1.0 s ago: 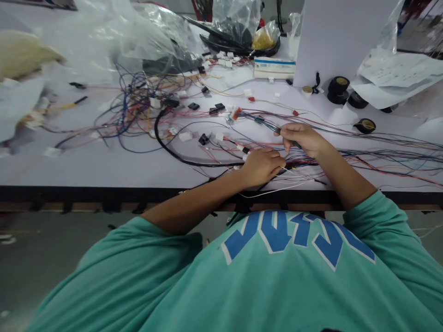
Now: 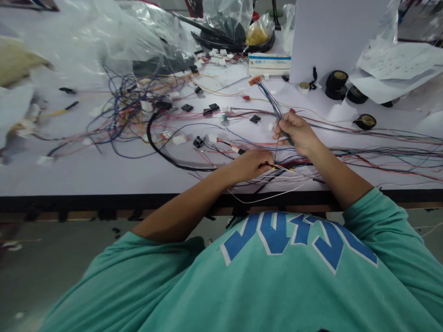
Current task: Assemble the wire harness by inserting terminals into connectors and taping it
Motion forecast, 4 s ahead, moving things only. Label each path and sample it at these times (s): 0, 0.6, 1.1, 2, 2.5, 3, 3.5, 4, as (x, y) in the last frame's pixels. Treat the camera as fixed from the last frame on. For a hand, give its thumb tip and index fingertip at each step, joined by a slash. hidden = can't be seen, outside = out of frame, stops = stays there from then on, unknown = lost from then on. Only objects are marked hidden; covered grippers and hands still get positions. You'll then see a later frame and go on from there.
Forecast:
multicolored wire bundle with orange connector: (271, 101) (273, 108) (245, 125) (232, 127) (226, 126) (223, 126) (219, 124) (222, 137)
left hand: (270, 166)/(270, 170) (264, 156)/(267, 159) (217, 101)/(243, 107) (199, 107)/(197, 111) (183, 101)/(187, 95) (181, 99)/(190, 75) (184, 102)/(178, 96) (191, 125)/(193, 124)
right hand: (273, 119)/(279, 125) (268, 124)/(275, 125) (252, 138)/(259, 143) (277, 162)/(274, 165) (270, 153)/(268, 151) (252, 149)/(249, 129) (262, 147)/(254, 142) (267, 156)/(258, 145)

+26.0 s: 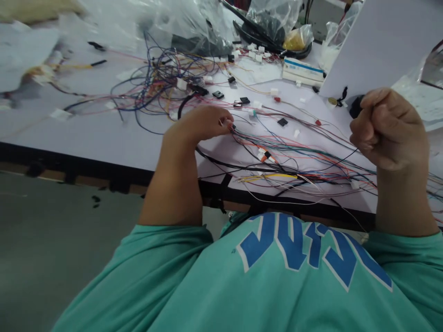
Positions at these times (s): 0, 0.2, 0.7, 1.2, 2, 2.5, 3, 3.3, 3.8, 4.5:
multicolored wire bundle with orange connector: (256, 141) (253, 126) (277, 119) (291, 121) (292, 131) (295, 138) (294, 140) (295, 138) stops
thin black wire: (344, 158) (328, 153) (299, 142) (288, 132) (282, 140) (284, 148) stops
left hand: (231, 122)/(231, 128) (226, 107)/(226, 108) (258, 105)/(255, 107) (272, 126)/(269, 123) (274, 132)/(275, 138) (275, 132)/(275, 135) (280, 137)/(277, 139) (281, 137)/(276, 141) (283, 134)/(277, 142) (284, 134)/(278, 145)
right hand: (363, 108)/(362, 106) (337, 148)/(332, 147) (299, 148)/(292, 148) (282, 129)/(279, 130) (289, 140)/(281, 147) (292, 143)/(289, 158) unknown

